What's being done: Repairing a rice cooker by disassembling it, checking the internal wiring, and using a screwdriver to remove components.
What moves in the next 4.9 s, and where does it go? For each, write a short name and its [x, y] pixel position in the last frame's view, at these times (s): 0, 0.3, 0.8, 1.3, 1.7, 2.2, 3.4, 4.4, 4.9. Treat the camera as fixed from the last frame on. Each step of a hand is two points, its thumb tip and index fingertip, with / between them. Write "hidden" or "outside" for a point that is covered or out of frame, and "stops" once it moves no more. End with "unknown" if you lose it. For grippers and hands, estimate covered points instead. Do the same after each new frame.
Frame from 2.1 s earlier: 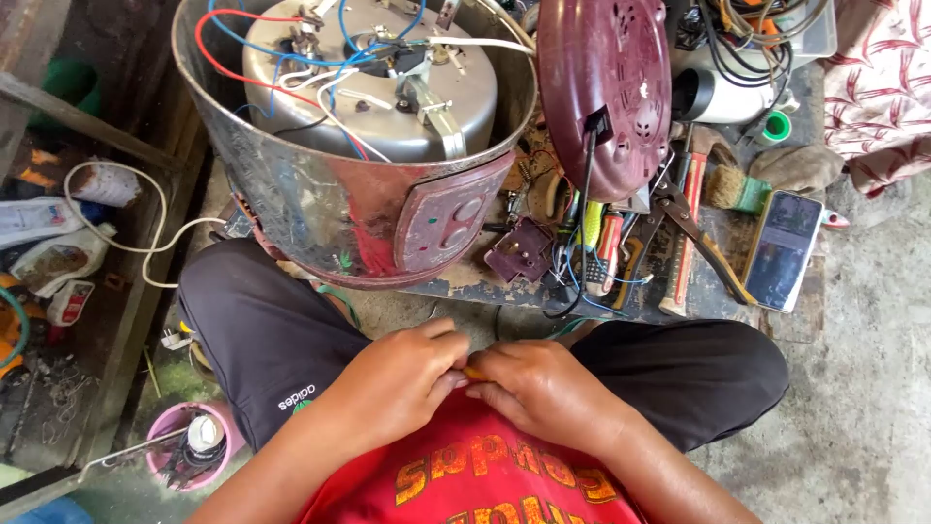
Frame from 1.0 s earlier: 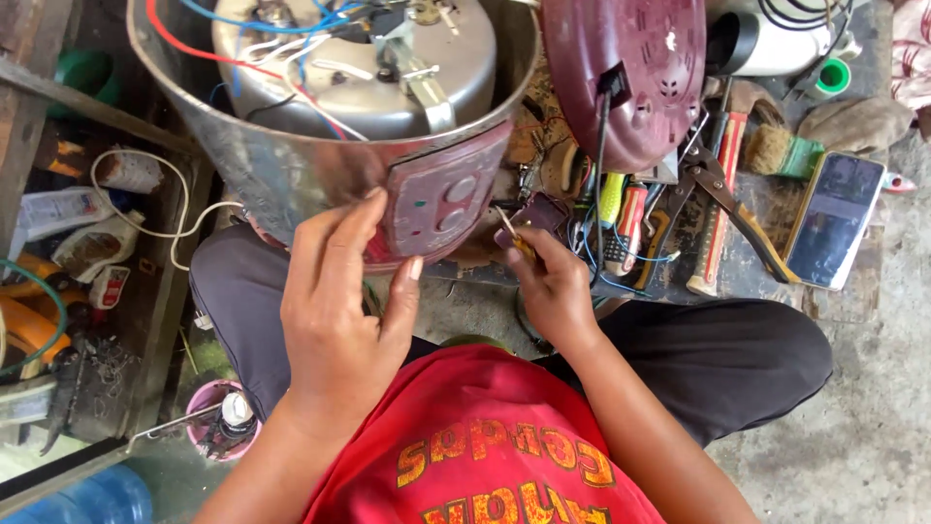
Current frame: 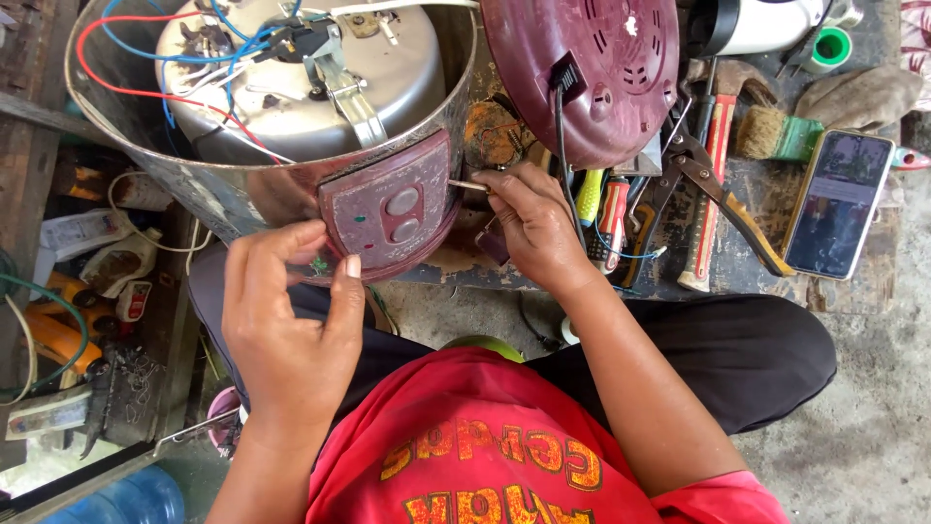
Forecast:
steel rice cooker body: [279, 116] [270, 125] [263, 132] [259, 135] [260, 137] [263, 137] [260, 174] [244, 130] [221, 134]
maroon control panel: [390, 207] [390, 207] [390, 207] [390, 207] [390, 207] [390, 207] [397, 222] [403, 200] [359, 208]
yellow-handled screwdriver: [483, 188] [472, 180] [467, 187] [465, 193] [460, 193] [461, 194] hidden [443, 237] [411, 249]
left hand: [348, 268]/[318, 231] [399, 257]/[398, 165] [388, 216]/[448, 206] [404, 216]/[456, 217] [405, 218]/[453, 215] [412, 255]/[439, 214] [312, 335]/[304, 287] [292, 212]/[247, 214] [287, 214]/[241, 222]
right hand: [494, 201]/[477, 178] [487, 190]/[462, 169] [476, 200]/[457, 179] [485, 202]/[461, 182] [478, 193]/[461, 182] [481, 197]/[472, 187] [370, 286]/[451, 184] [403, 240]/[465, 127] [368, 253]/[431, 132]

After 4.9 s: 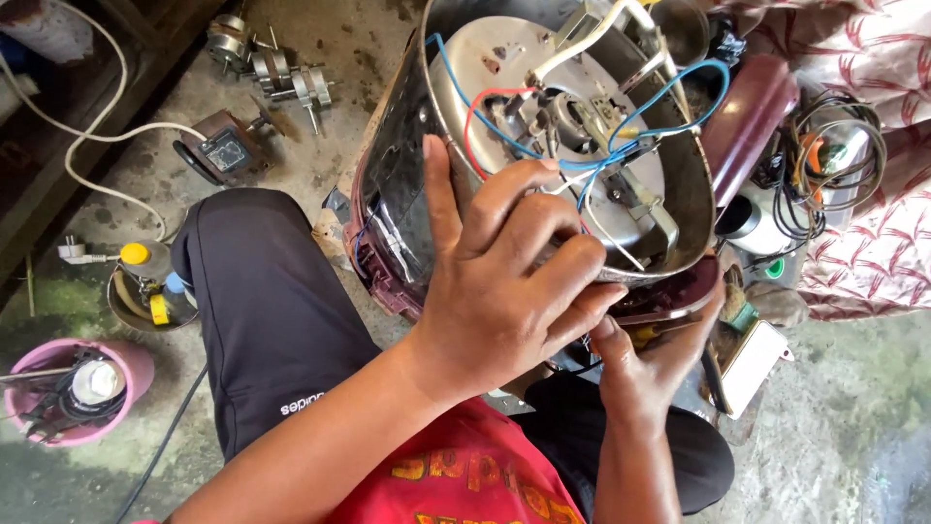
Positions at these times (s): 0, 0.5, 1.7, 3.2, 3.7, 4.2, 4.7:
steel rice cooker body: [545, 146] [546, 159] [583, 207] [563, 221] [566, 221] [566, 218] [574, 216]
maroon control panel: [666, 295] [654, 312] [562, 412] [574, 425] [587, 428] [569, 432] [553, 435]
yellow-handled screwdriver: [640, 335] [597, 367] [627, 472] [651, 471] [694, 442] [674, 456] [639, 455]
left hand: [621, 274]/[585, 259] [615, 282]/[586, 268] [574, 350]/[537, 331] [551, 384]/[501, 373] [555, 384]/[512, 373] [561, 379]/[511, 368] [566, 377]/[514, 366]
right hand: [604, 321]/[695, 252] [611, 336]/[673, 259] [590, 442]/[632, 440] [593, 459]/[611, 436] [611, 463]/[612, 458] [579, 480]/[583, 476] [533, 501]/[552, 486]

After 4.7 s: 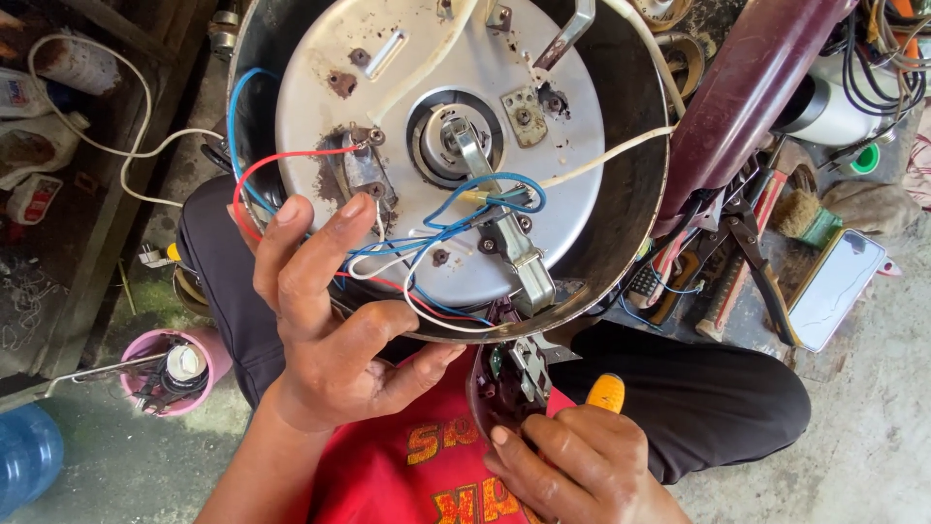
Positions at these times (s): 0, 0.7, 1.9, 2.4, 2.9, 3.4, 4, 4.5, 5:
steel rice cooker body: [448, 146] [451, 142] [478, 150] [482, 140] [460, 148] [454, 178] [472, 188] stops
maroon control panel: [509, 386] [501, 385] [488, 354] [492, 345] [481, 381] [467, 405] stops
yellow-handled screwdriver: [604, 399] [584, 398] [558, 399] [567, 389] [587, 464] [530, 312] [570, 298] [585, 288] [571, 300]
left hand: [469, 325]/[413, 320] [470, 323]/[412, 320] [478, 313]/[423, 291] [475, 311]/[421, 286] [462, 331]/[407, 318] [457, 368]/[405, 364] [470, 375]/[416, 374] [468, 377]/[415, 377] [463, 374]/[419, 369]
right hand: [489, 452]/[499, 437] [469, 464]/[488, 437] [434, 428]/[445, 401] [441, 434]/[459, 409] [517, 405]/[526, 384] [504, 289]/[502, 194] [528, 291]/[514, 246] [536, 277]/[529, 226] [523, 290]/[512, 243]

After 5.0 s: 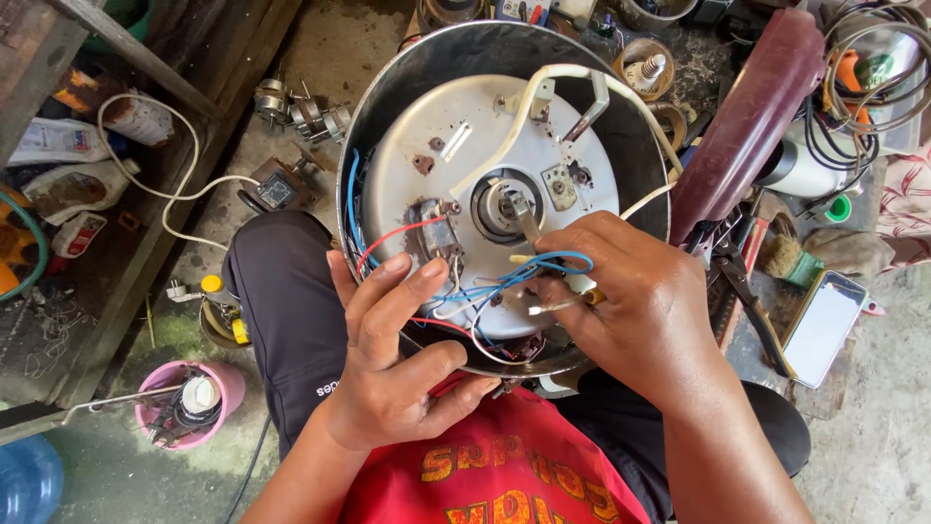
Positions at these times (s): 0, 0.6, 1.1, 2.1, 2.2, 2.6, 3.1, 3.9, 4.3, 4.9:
steel rice cooker body: [505, 207] [506, 221] [506, 232] [506, 208] [509, 212] [510, 235] [501, 224] [449, 167] [498, 156] [502, 156]
yellow-handled screwdriver: [589, 298] [595, 320] [608, 330] [639, 295] [636, 303] [631, 345] [600, 429] [618, 324] [618, 302] [659, 296]
left hand: [494, 369]/[455, 365] [380, 343]/[323, 252] [338, 273]/[348, 242] [365, 264]/[384, 265] [364, 263]/[396, 257] [354, 277]/[373, 301] [372, 270]/[392, 270] [352, 201]/[336, 177] [431, 182]/[344, 122] [355, 158]/[276, 131]
right hand: [547, 293]/[539, 250] [559, 309]/[552, 262] [574, 326]/[565, 267] [595, 274]/[610, 222] [591, 282]/[614, 252] [593, 308]/[618, 263] [534, 380]/[545, 369] [562, 295]/[572, 290] [582, 279]/[587, 273] [637, 261]/[651, 255]

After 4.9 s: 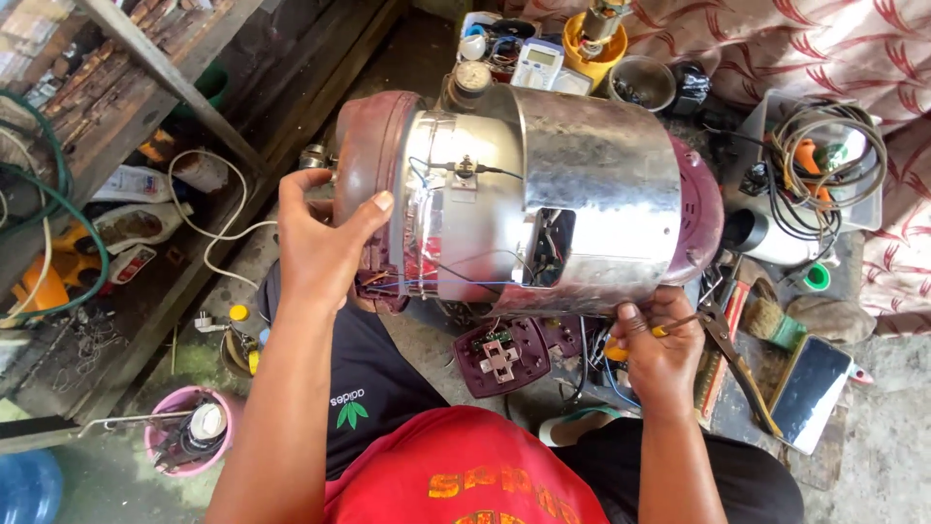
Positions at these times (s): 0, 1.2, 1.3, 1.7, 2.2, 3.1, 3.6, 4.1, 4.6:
steel rice cooker body: [509, 204] [526, 213] [527, 213] [534, 213] [533, 219] [531, 213] [531, 213] [529, 216] [541, 220]
yellow-handled screwdriver: [647, 336] [649, 363] [650, 363] [647, 356] [651, 367] [645, 363] stops
left hand: [390, 197]/[328, 174] [435, 243]/[364, 181] [438, 240]/[370, 179] [475, 256]/[387, 177] [423, 301]/[344, 212] [437, 281]/[363, 179] [437, 280]/[363, 177] [431, 277]/[444, 179] [471, 191]/[490, 186]
right hand: [628, 304]/[640, 299] [631, 329]/[650, 322] [629, 331]/[648, 324] [612, 328]/[639, 301] [633, 335]/[647, 323] [629, 334]/[641, 318] [628, 332]/[640, 316] stops

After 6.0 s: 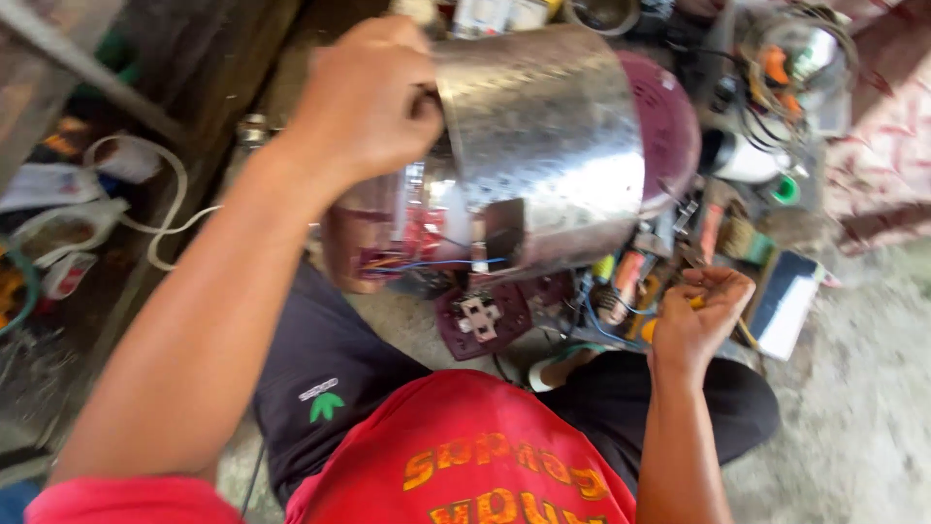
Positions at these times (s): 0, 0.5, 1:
steel rice cooker body: [487, 163] [479, 158] [440, 154]
yellow-handled screwdriver: [684, 309] [677, 262] [681, 275]
left hand: [422, 108]/[420, 105] [410, 89]/[420, 77] [393, 82]/[379, 74]
right hand: [686, 294]/[706, 279] [688, 287]/[753, 253] [782, 367]/[821, 374]

